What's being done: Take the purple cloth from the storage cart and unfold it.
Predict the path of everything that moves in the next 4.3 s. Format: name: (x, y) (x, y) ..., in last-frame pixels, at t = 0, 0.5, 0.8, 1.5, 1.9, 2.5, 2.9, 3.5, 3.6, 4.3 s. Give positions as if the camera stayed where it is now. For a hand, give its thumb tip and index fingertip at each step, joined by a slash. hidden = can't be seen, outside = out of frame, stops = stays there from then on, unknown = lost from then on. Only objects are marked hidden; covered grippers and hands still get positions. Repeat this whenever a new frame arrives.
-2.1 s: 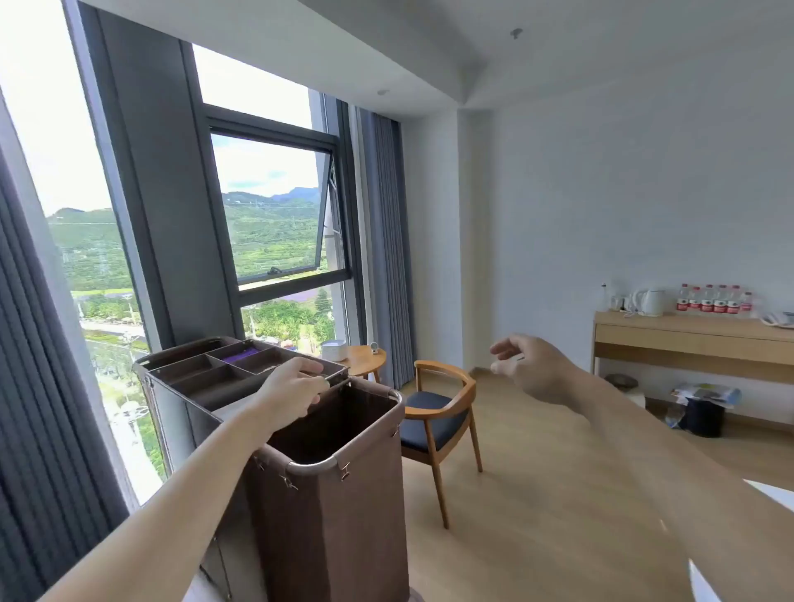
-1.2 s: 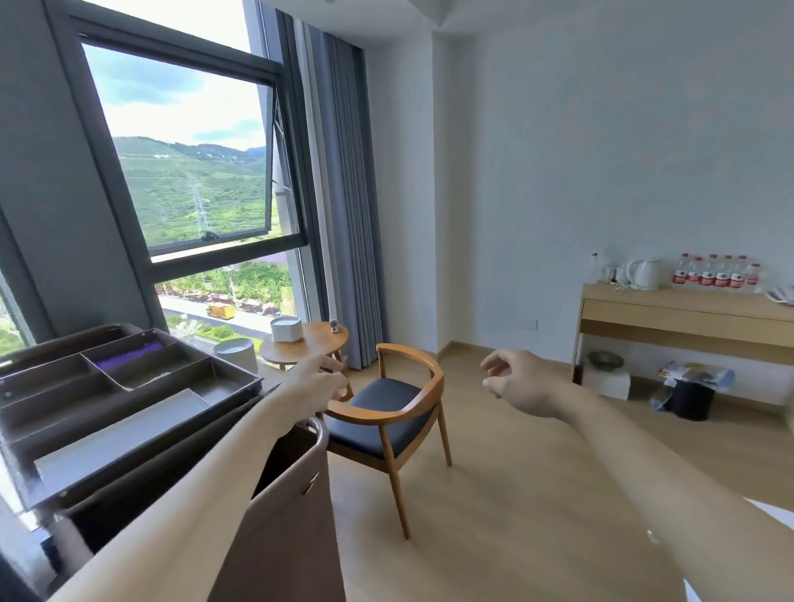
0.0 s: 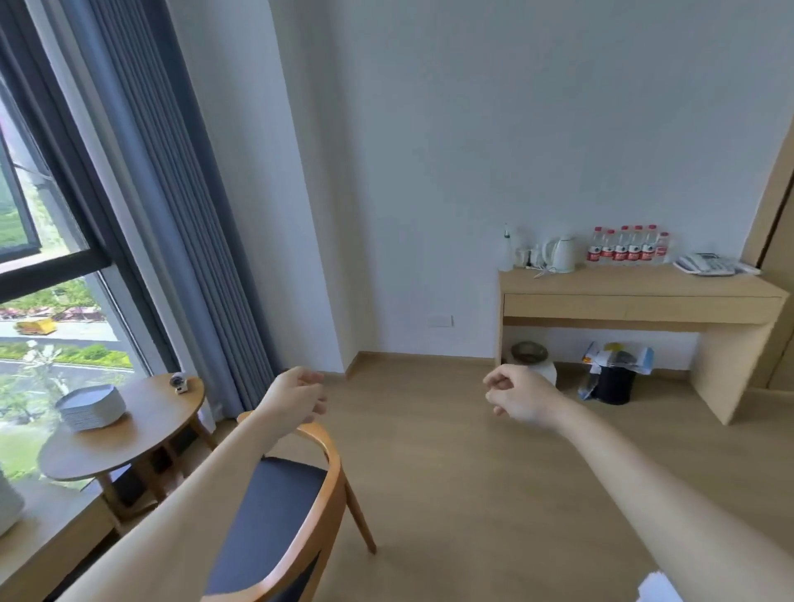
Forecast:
left hand: (318, 392)/(320, 380) (335, 366)/(334, 362) (322, 296)/(324, 293) (310, 237)/(309, 236) (263, 241)/(262, 239) (176, 259)/(173, 258) (139, 298)/(134, 300) (101, 336)/(94, 339) (93, 345)/(87, 347) (30, 398)/(20, 404)
right hand: (489, 394)/(485, 389) (439, 346)/(433, 343) (418, 281)/(414, 279) (376, 225)/(373, 224) (307, 222)/(304, 221) (230, 230)/(226, 229) (183, 261)/(179, 263) (113, 304)/(105, 309) (104, 311)/(96, 317) (35, 356)/(22, 365)

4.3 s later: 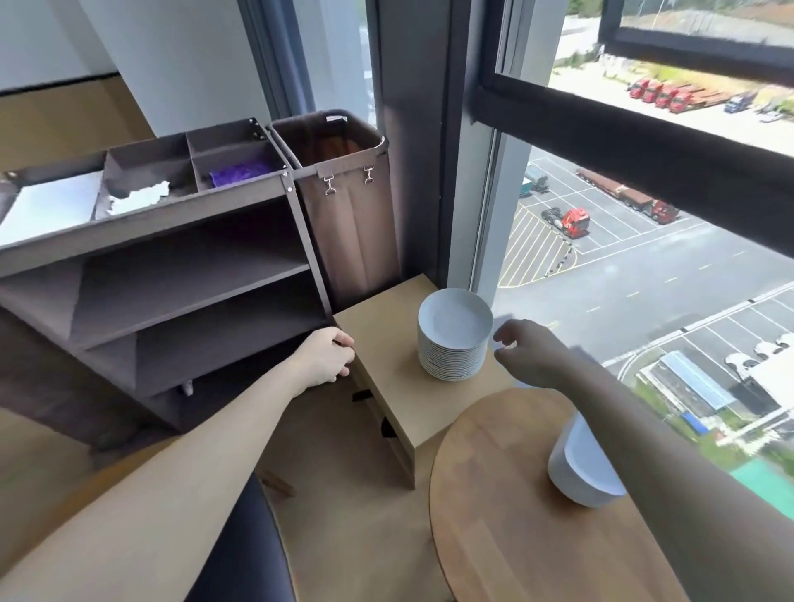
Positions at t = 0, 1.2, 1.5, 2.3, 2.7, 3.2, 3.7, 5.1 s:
purple cloth: (242, 173) (242, 173) (242, 173) (242, 173) (242, 173) (251, 197) (237, 168) (409, 268)
left hand: (345, 356)/(351, 347) (366, 285)/(373, 285) (326, 267)/(334, 267) (189, 168)/(197, 163) (216, 158)/(218, 155) (229, 176)/(233, 177) (229, 156)/(224, 151) (399, 249)/(409, 244)
right hand: (501, 349)/(497, 335) (443, 308)/(448, 304) (398, 278)/(401, 275) (261, 154)/(254, 154) (254, 153)/(253, 151) (262, 177)/(260, 171) (259, 152)/(252, 144) (435, 261)/(433, 253)

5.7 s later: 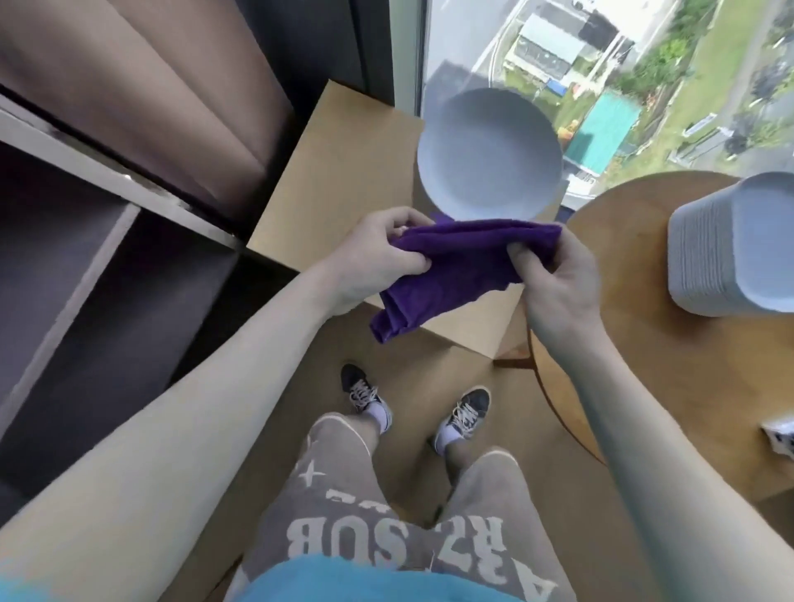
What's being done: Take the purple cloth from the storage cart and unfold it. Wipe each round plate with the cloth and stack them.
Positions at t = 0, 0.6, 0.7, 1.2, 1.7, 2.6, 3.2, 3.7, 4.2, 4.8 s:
purple cloth: (457, 267) (437, 357) (438, 372) (423, 404) (436, 297) (387, 342) (476, 309) (563, 220) (528, 233) (519, 253)
round white plate: (489, 156) (489, 156) (489, 156) (489, 156) (489, 156) (489, 156) (489, 156) (489, 156) (477, 173) (466, 195)
stack of round white plates: (484, 186) (484, 186) (484, 186) (484, 186) (484, 186) (484, 186) (484, 186) (484, 186) (455, 217) (444, 237)
left hand: (426, 263)/(437, 241) (416, 352)/(420, 339) (421, 366)/(424, 353) (414, 393)/(420, 372) (423, 282)/(422, 269) (394, 330)/(414, 326) (413, 166)/(410, 160) (416, 110)/(446, 129) (424, 126)/(454, 156) (400, 162)/(430, 176)
right hand: (516, 243)/(511, 236) (480, 334)/(478, 337) (486, 352)/(482, 357) (484, 390)/(479, 391) (494, 278)/(488, 284) (399, 364)/(428, 312) (492, 308)/(497, 288) (560, 220)/(579, 203) (516, 219)/(526, 206) (505, 242)/(517, 223)

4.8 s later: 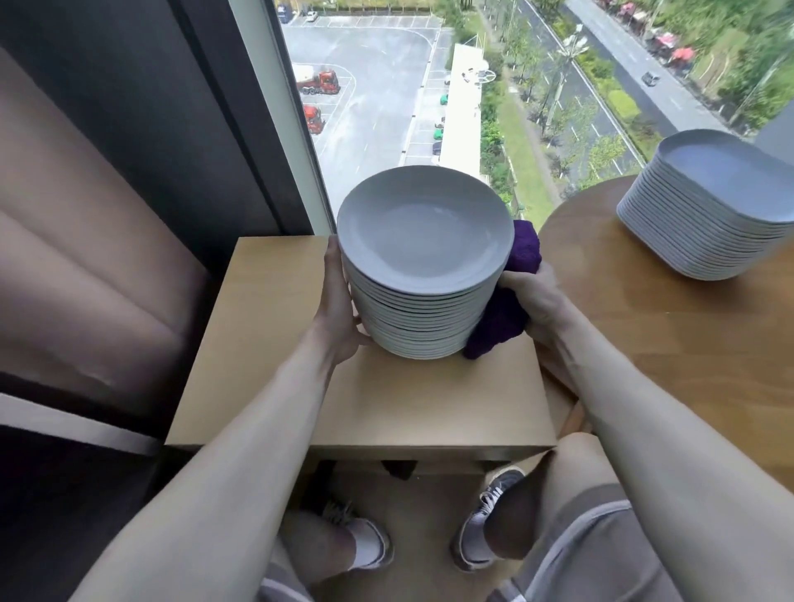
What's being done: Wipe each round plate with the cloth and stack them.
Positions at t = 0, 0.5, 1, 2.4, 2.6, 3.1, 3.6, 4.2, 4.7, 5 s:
purple cloth: (509, 295) (542, 354) (583, 362) (392, 251) (382, 270) (471, 313) (391, 277) (489, 276) (401, 296) (444, 335)
round white plate: (424, 230) (459, 287) (463, 295) stops
stack of round white plates: (419, 303) (450, 361) (454, 375) stops
left hand: (334, 235)/(374, 250) (356, 270)/(394, 285) (343, 271)/(355, 274) (396, 325)/(385, 240) (408, 322)/(387, 248) (389, 331)/(404, 242) (379, 337)/(402, 247) (382, 320)/(401, 248) (389, 328)/(383, 254) (387, 326)/(390, 244)
right hand: (489, 287)/(488, 266) (526, 349)/(524, 325) (578, 337)/(583, 336) (390, 282)/(375, 224) (399, 305)/(372, 245) (508, 327)/(483, 322) (388, 303)/(377, 261) (516, 286)/(500, 278) (396, 323)/(393, 295) (475, 348)/(435, 332)

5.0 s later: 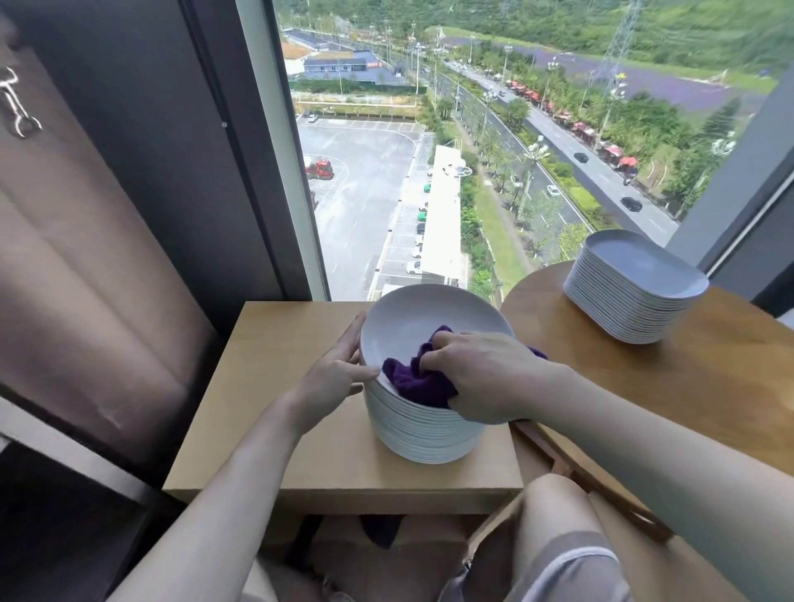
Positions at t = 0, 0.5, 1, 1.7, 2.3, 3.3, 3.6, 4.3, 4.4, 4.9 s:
purple cloth: (422, 376) (403, 315) (429, 386) (413, 309) (432, 383) (508, 317) (505, 323) (483, 334) (481, 332) (466, 332)
round white plate: (434, 341) (434, 341) (434, 341) (434, 341) (434, 341) (400, 326) (280, 327) (270, 412) stops
left hand: (377, 370)/(381, 306) (386, 371)/(385, 307) (379, 332)/(383, 305) (371, 362)/(389, 313) (383, 339)/(396, 314) (320, 344)/(342, 309) (225, 374)/(232, 341) (232, 451)/(224, 416) (231, 457)/(226, 425) (251, 432)/(221, 434)
right hand: (445, 386)/(415, 374) (420, 325)/(398, 310) (456, 382)/(436, 393) (430, 308)/(422, 303) (462, 382)/(443, 390) (512, 323)/(500, 292) (512, 323)/(498, 300) (488, 344)/(474, 314) (485, 345)/(472, 313) (469, 347)/(458, 318)

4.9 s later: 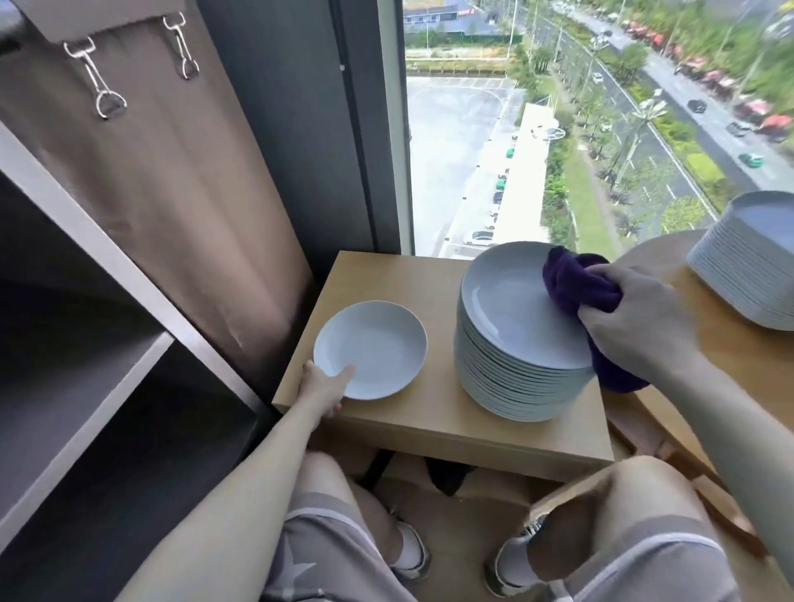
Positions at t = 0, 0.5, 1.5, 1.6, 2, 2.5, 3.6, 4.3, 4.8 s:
purple cloth: (581, 288) (559, 295) (543, 291) (538, 283) (497, 288) (561, 287) (545, 286) (546, 343) (512, 262)
round white plate: (370, 350) (390, 333) stops
left hand: (347, 366)/(321, 364) (353, 369)/(356, 357) (486, 311)/(471, 263) (487, 313)/(470, 265) (522, 350)/(487, 261) (521, 353)/(472, 265) (515, 348)/(473, 263) stops
right hand: (583, 304)/(573, 274) (569, 307)/(558, 285) (553, 307)/(549, 290) (548, 296)/(546, 283) (502, 314)/(477, 290) (572, 296)/(561, 289) (556, 295)/(538, 273) (554, 338)/(535, 339) (521, 271)/(523, 260)

